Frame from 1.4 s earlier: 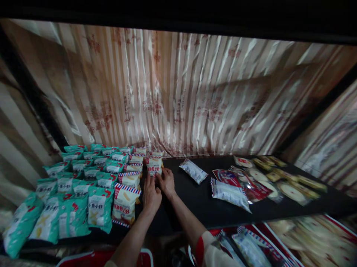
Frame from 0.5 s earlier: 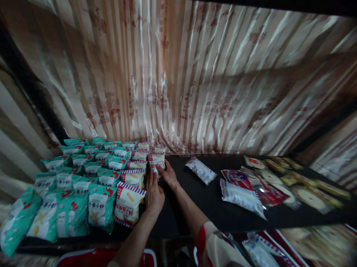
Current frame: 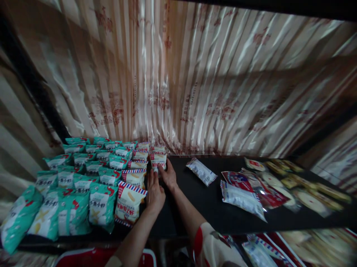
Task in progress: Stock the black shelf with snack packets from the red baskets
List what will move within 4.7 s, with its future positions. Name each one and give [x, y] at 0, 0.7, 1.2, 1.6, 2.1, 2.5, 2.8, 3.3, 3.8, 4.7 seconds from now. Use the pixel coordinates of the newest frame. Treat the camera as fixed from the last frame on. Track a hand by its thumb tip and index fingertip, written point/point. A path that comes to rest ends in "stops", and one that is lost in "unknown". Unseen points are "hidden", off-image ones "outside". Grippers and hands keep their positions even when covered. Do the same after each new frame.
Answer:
white snack packet with striped edges: [158, 162] [157, 171] stops
left hand: [157, 187]/[157, 172] [166, 220]/[168, 202] outside outside outside unknown
right hand: [159, 165]/[163, 158] [173, 199]/[176, 186] outside outside outside unknown

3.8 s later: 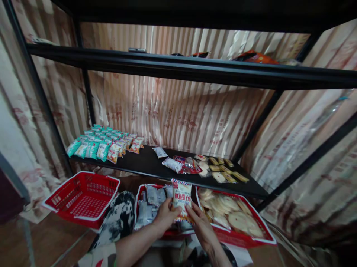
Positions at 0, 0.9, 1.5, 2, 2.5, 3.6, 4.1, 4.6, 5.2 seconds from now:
white snack packet with striped edges: [181, 200] [162, 180] [152, 170] [139, 151] [133, 144] stops
left hand: [183, 207]/[178, 203] [163, 188]/[162, 184] [153, 179]/[154, 177] [140, 159]/[140, 158] [132, 153]/[131, 150] [134, 150]/[132, 144] [134, 149]/[132, 143] stops
right hand: [187, 205]/[184, 200] [164, 184]/[164, 182] [153, 173]/[155, 174] [139, 154]/[141, 155] [132, 146]/[134, 147] [134, 144]/[141, 142] [134, 142]/[138, 142] [140, 143]/[141, 144] [142, 146]/[142, 145]

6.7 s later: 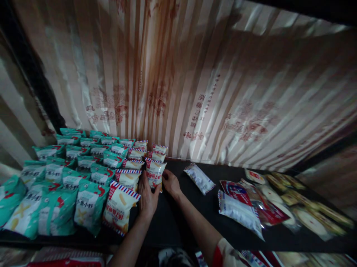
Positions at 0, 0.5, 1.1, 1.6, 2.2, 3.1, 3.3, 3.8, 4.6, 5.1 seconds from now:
white snack packet with striped edges: [240, 213] [240, 213] [240, 213] [240, 213] [240, 213] [235, 228] [234, 232] outside [184, 229] [157, 196]
left hand: [156, 183]/[145, 171] [156, 183]/[143, 171] [155, 183]/[144, 170] [152, 183]/[150, 170] [159, 187]/[157, 174] outside outside/[227, 265] outside/[205, 247] [176, 236]/[173, 206] [152, 229]/[156, 207]
right hand: [161, 176]/[159, 175] [162, 173]/[161, 174] [162, 176]/[161, 172] [156, 182]/[157, 174] [192, 201]/[188, 194] unknown

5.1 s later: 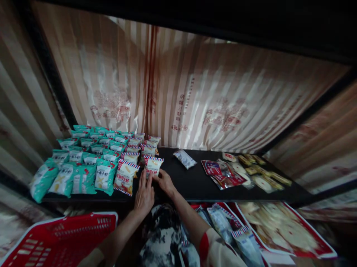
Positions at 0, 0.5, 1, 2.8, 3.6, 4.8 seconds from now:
white snack packet with striped edges: [152, 167] [147, 162] stops
white snack packet with striped edges: hidden hidden hidden [199, 227] [209, 228] [195, 203]
left hand: [150, 188]/[152, 174] [147, 186]/[148, 171] [147, 185]/[148, 172] [199, 239]/[197, 229] [208, 240]/[201, 222] [193, 235]/[199, 223]
right hand: [152, 175]/[153, 172] [149, 172]/[151, 164] [150, 173]/[153, 165] [223, 248]/[210, 229] [223, 239]/[219, 215] [206, 207]/[199, 203]

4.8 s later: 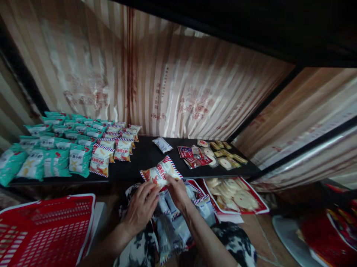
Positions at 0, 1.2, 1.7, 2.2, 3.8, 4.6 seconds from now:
white snack packet with striped edges: [161, 174] [123, 157] [122, 158] stops
white snack packet with striped edges: hidden hidden hidden hidden [181, 187] [184, 174]
left hand: [154, 197]/[160, 188] [111, 180]/[111, 171] [107, 178]/[108, 169] [108, 178]/[108, 169] unknown
right hand: [166, 175]/[163, 174] [124, 164]/[127, 159] [122, 164]/[126, 157] [122, 162]/[125, 158] [183, 191]/[180, 184] [186, 168]/[182, 165]

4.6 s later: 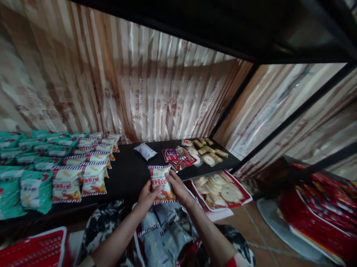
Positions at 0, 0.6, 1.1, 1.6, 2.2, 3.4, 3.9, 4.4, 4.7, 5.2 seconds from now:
white snack packet with striped edges: [162, 184] [131, 138] [130, 137] [126, 136] [124, 135] stops
white snack packet with striped edges: [145, 151] [145, 151] [145, 151] [145, 151] [145, 151] [146, 157] [139, 156] [131, 147] [127, 145] [124, 145]
left hand: [162, 185]/[160, 181] [134, 148]/[129, 146] [131, 151]/[129, 147] [128, 151]/[125, 146] [127, 150]/[126, 147] [136, 154]/[138, 149] [131, 150]/[133, 150] [127, 155]/[123, 150] [125, 153]/[122, 148] [123, 151]/[119, 146]
right hand: [166, 175]/[164, 171] [136, 141]/[137, 141] [135, 145]/[137, 142] [130, 143]/[134, 141] [130, 142]/[132, 141] [144, 159]/[143, 153] [139, 161]/[141, 153] [133, 150]/[132, 150] [130, 149]/[131, 147] [127, 150]/[130, 147]

